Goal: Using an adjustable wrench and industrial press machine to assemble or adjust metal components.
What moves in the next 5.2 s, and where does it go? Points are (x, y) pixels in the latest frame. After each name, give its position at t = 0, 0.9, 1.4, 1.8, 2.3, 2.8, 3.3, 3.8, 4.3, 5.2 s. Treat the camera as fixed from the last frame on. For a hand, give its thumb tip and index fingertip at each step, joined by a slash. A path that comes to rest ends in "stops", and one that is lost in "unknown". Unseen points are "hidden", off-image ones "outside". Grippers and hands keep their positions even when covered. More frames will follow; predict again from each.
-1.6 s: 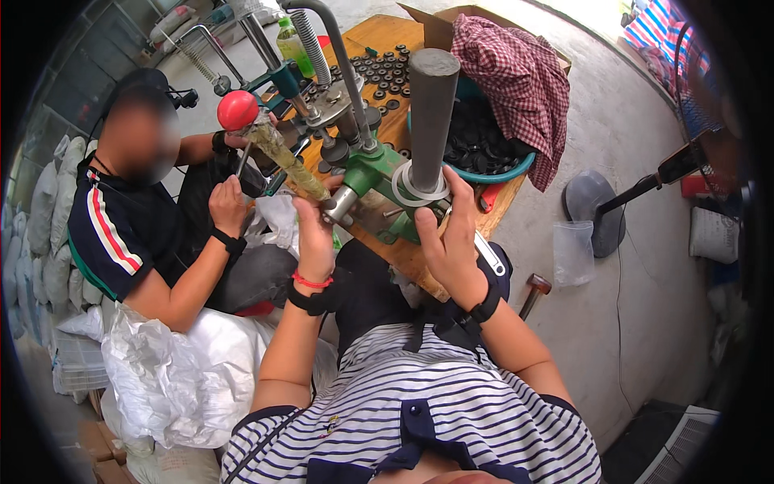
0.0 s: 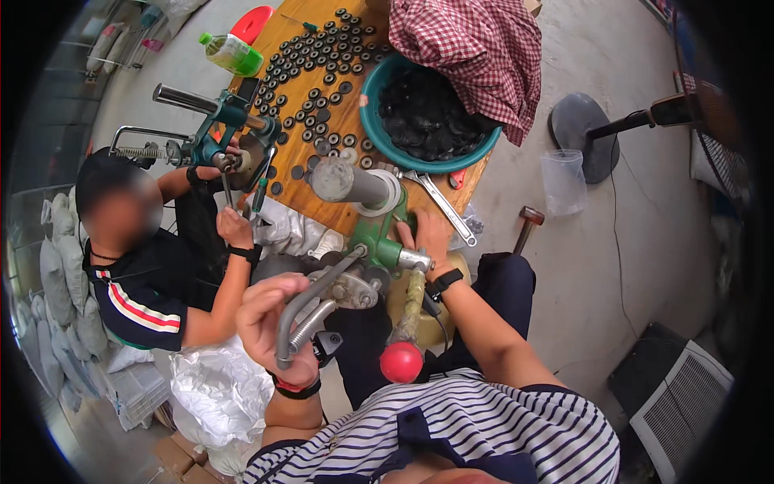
green hand press with red-knobbed lever: (377, 232) (471, 441) (462, 401) (448, 386) (445, 381) (441, 376) (446, 382) stops
left hand: (299, 376)/(265, 284) (417, 483)/outside (443, 424)/(439, 426) (432, 419)/(426, 418) (442, 388)/(433, 391) (428, 382)/(413, 380) (430, 400)/(426, 406) (426, 394)/(424, 402) (433, 382)/(420, 391) (427, 396)/(431, 406)
right hand: (401, 231)/(413, 215) (457, 437)/(445, 446) (452, 415)/(442, 419) (433, 408)/(422, 413) (427, 408)/(420, 410) (435, 408)/(427, 407) (447, 411)/(438, 415) (432, 410)/(422, 411) (455, 396)/(445, 396) (461, 394)/(455, 397)

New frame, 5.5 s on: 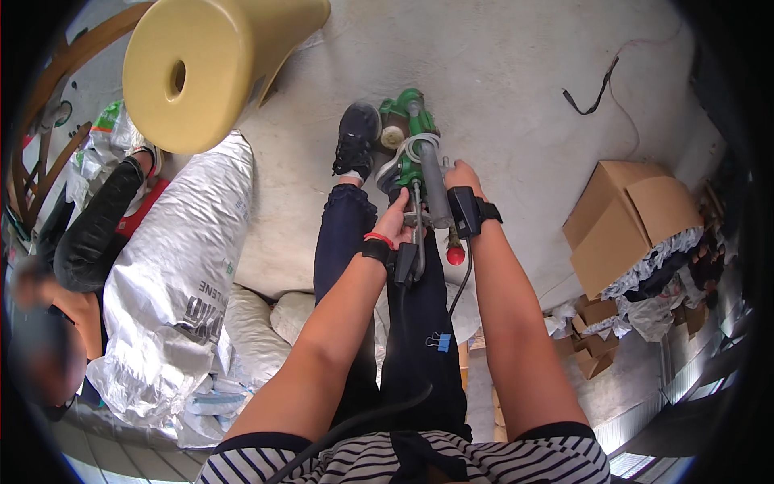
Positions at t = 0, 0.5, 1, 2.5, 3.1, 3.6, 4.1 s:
green hand press with red-knobbed lever: (416, 155) (416, 153) (421, 157) (413, 163) (409, 165) (398, 158) (412, 165)
left hand: (404, 192)/(422, 207) (393, 195)/(403, 205) (409, 198)/(420, 206) (406, 212)/(418, 219) (397, 213)/(408, 220) (368, 199)/(377, 209) (396, 213)/(408, 221)
right hand: (449, 166)/(455, 161) (423, 190)/(417, 196) (440, 190)/(433, 199) (445, 194)/(442, 207) (435, 199)/(429, 210) (403, 200)/(395, 208) (431, 209)/(427, 212)

